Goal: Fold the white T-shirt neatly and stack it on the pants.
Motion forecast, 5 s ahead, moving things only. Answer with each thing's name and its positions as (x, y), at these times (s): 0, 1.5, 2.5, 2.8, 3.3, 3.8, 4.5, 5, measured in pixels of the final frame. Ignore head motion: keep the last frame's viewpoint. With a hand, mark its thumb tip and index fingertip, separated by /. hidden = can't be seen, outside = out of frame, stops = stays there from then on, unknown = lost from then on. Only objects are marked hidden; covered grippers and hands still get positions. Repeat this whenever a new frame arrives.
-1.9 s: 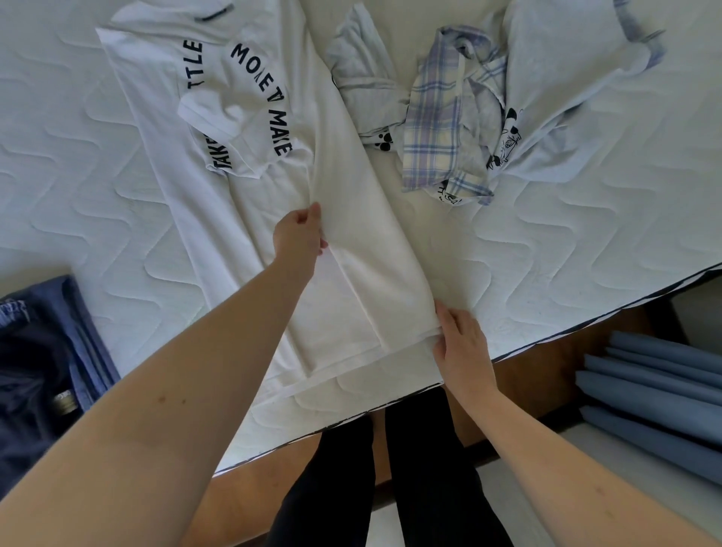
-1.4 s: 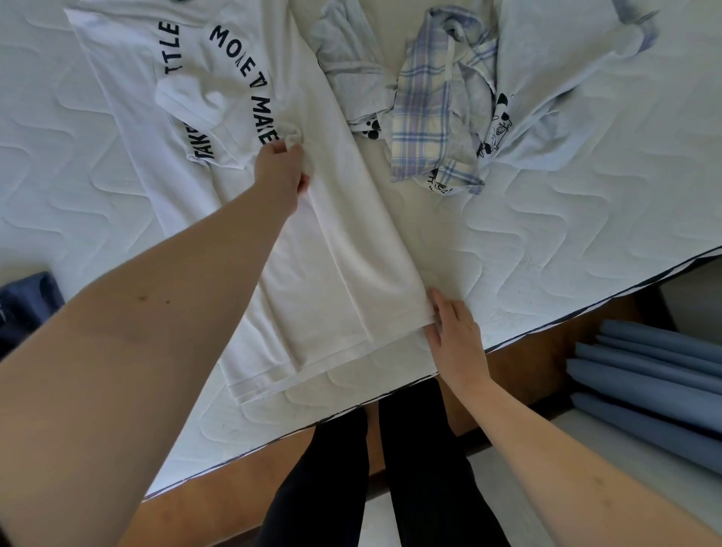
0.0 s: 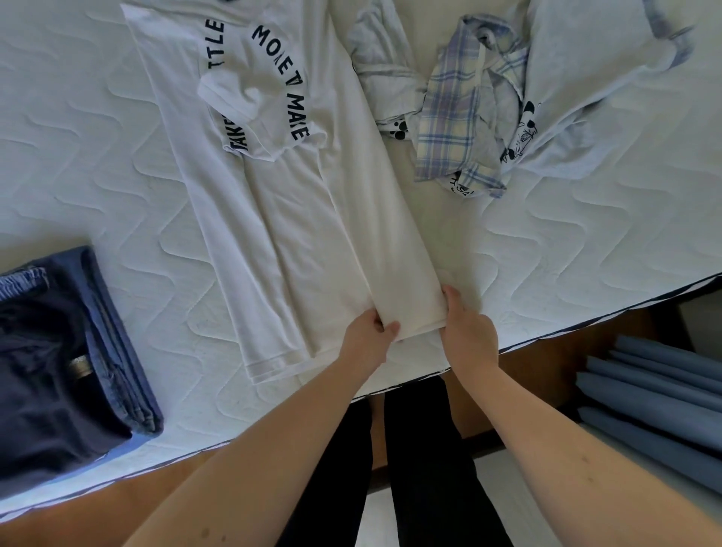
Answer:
white T-shirt with black lettering: (293, 180) (284, 160) (273, 154) (273, 149) (282, 151) (279, 138) (280, 135) (275, 131)
left hand: (393, 321)/(390, 326) (233, 76)/(207, 64) (220, 91)/(199, 77) (267, 21)/outside outside outside outside outside
right hand: (450, 320)/(449, 289) (313, 143)/(305, 108) (283, 164)/(277, 139) (298, 127)/(296, 103) (321, 116)/(322, 80) (322, 114)/(322, 83) (329, 109)/(339, 77) (331, 111)/(338, 80)

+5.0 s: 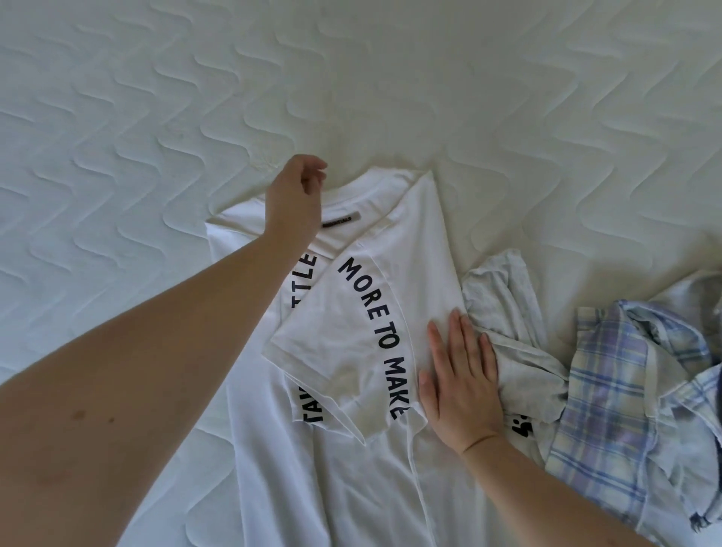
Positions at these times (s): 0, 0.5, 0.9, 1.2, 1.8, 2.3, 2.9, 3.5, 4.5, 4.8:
white T-shirt with black lettering: (355, 400) (360, 399) (357, 397) (354, 396) (357, 396) (358, 396) (355, 393) (361, 386) (365, 405) (366, 428)
left hand: (306, 184)/(324, 169) (228, 209)/(219, 203) (240, 214)/(229, 214) (284, 216)/(278, 215) (328, 254)/(331, 254) (285, 240)/(272, 231) (317, 225)/(328, 216) (434, 186)/(426, 196) (380, 335)/(379, 291) (338, 366)/(334, 322)
right hand: (426, 366)/(437, 322) (426, 366)/(437, 323) (428, 366)/(437, 322) (428, 366)/(436, 321) (428, 367)/(436, 322) (428, 367)/(436, 322) (428, 367)/(435, 322) (423, 367)/(431, 322) (426, 295)/(437, 255) (395, 403)/(398, 360)

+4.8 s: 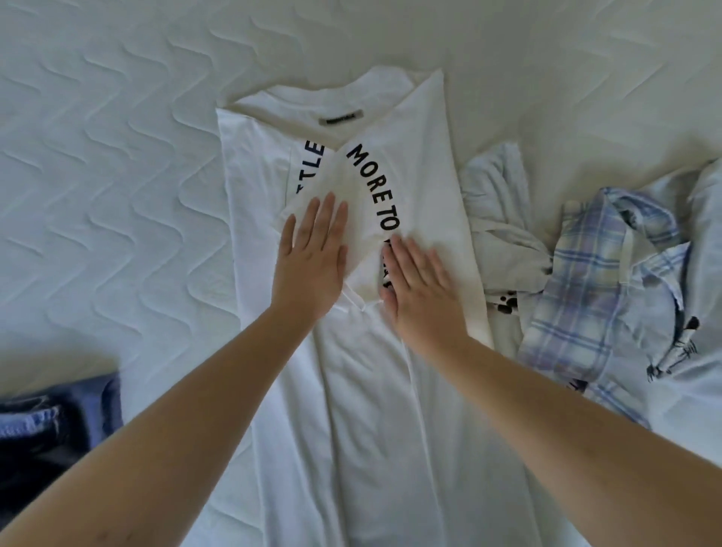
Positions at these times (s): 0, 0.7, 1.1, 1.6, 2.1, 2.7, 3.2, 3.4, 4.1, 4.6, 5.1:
white T-shirt with black lettering: (361, 305) (369, 308) (360, 337) (365, 345) (368, 392) (367, 415) outside outside outside (345, 461) (364, 379)
left hand: (338, 247)/(335, 207) outside/(364, 495) outside outside outside outside outside outside outside (161, 409)/(199, 420) (256, 296)/(274, 263)
right hand: (389, 283)/(393, 247) outside/(406, 500) outside/(480, 539) (504, 528)/(518, 524) outside outside outside outside outside (597, 410)/(533, 380) (459, 278)/(444, 252)

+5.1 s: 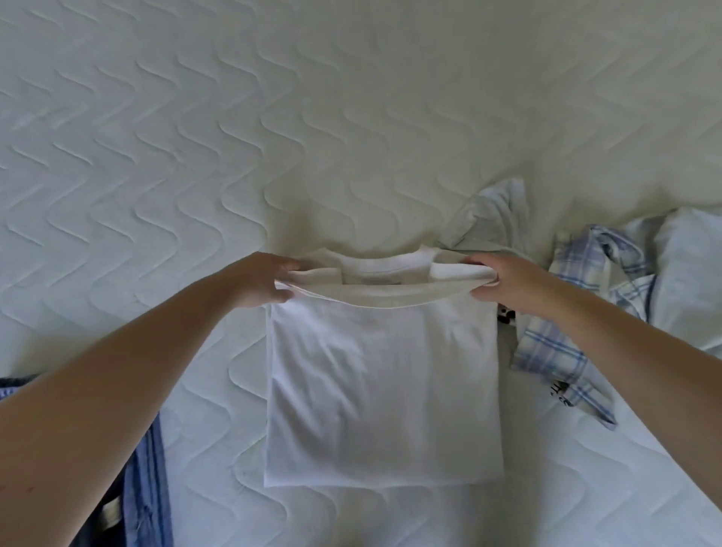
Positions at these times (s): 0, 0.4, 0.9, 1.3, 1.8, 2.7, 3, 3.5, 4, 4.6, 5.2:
white T-shirt with black lettering: (384, 372) (380, 372) (381, 361) (380, 360) (379, 361) (329, 258) (274, 127) (334, 309) stops
left hand: (290, 294)/(306, 267) (313, 276)/(322, 273) (312, 261)/(316, 243) (311, 262)/(307, 240) (318, 273)/(310, 253) (198, 208)/(179, 187) (100, 186)/(155, 163) (270, 438)/(289, 395) (230, 396)/(227, 386) (253, 394)/(243, 399) (270, 393)/(262, 382)
right hand: (470, 291)/(458, 268) (434, 284)/(425, 270) (434, 243)/(437, 236) (438, 251)/(433, 232) (421, 276)/(429, 243) (455, 188)/(449, 163) (446, 165)/(399, 151) (437, 422)/(413, 375) (452, 368)/(453, 365) (442, 365)/(448, 370) (412, 358)/(423, 355)

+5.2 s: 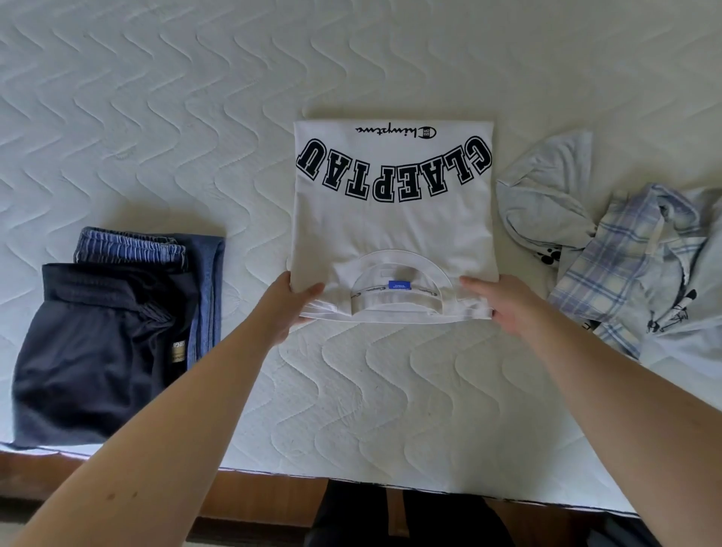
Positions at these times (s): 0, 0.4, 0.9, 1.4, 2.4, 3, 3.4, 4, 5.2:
white T-shirt with black lettering: (394, 220) (391, 247) outside hidden hidden hidden outside outside outside
left hand: (322, 285)/(315, 277) (298, 290)/(297, 285) (107, 484)/(145, 435) unknown
right hand: (455, 279)/(463, 282) (495, 274)/(498, 283) outside/(669, 414) unknown

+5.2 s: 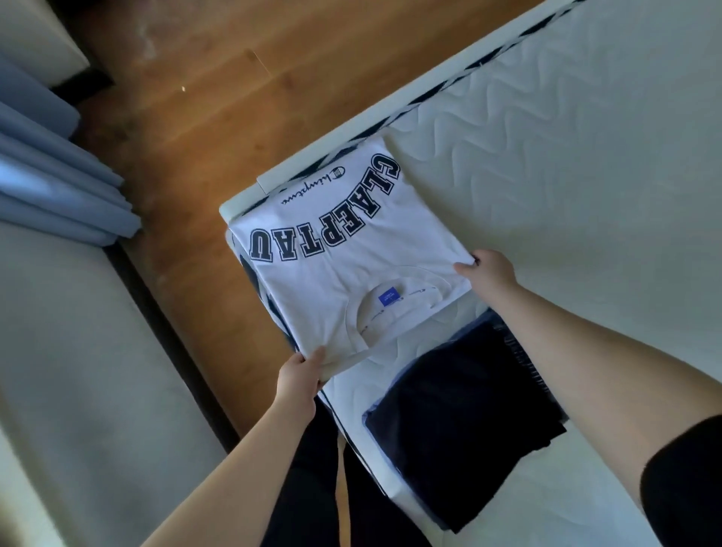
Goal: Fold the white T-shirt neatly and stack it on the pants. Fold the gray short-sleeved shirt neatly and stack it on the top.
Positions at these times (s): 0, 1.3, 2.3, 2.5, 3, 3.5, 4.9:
white T-shirt with black lettering: (350, 254) (364, 277) (364, 277) (364, 277) (364, 277) (364, 277) hidden
left hand: (323, 348)/(323, 349) (374, 342)/(365, 308) (250, 533)/(264, 371) outside/(163, 487) outside unknown
right hand: (457, 264)/(469, 269) (390, 308)/(388, 279) (488, 459)/(498, 358) outside/(538, 435) outside unknown

